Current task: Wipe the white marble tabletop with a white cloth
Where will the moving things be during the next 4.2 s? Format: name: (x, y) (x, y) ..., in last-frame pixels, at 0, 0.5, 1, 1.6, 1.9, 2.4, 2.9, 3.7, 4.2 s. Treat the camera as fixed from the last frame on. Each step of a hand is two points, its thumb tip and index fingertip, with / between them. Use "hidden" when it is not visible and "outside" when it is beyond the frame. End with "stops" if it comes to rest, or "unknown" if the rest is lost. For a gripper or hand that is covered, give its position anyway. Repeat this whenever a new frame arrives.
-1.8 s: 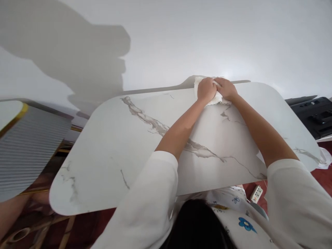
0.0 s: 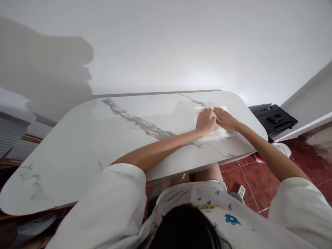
white cloth: (212, 124) (200, 97) (199, 98) (208, 138) (224, 148) (217, 113) (208, 98) (214, 122) (239, 139)
left hand: (213, 116)/(213, 109) (201, 92)/(204, 89) (202, 94)/(205, 92) (205, 135)/(207, 122) (223, 143)/(222, 128) (219, 108)/(217, 101) (211, 93)/(212, 90) (215, 119)/(214, 109) (241, 134)/(237, 121)
right hand: (213, 118)/(211, 109) (204, 93)/(201, 88) (205, 95)/(203, 90) (209, 134)/(206, 122) (226, 142)/(220, 127) (219, 109)/(216, 102) (212, 94)/(209, 90) (216, 118)/(213, 109) (240, 131)/(234, 120)

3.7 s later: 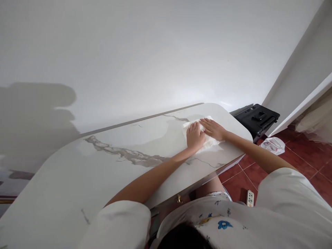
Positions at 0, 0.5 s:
white cloth: (201, 134) (228, 145)
left hand: (201, 131)/(199, 122) (228, 140)/(222, 128)
right hand: (203, 130)/(198, 122) (227, 138)/(219, 128)

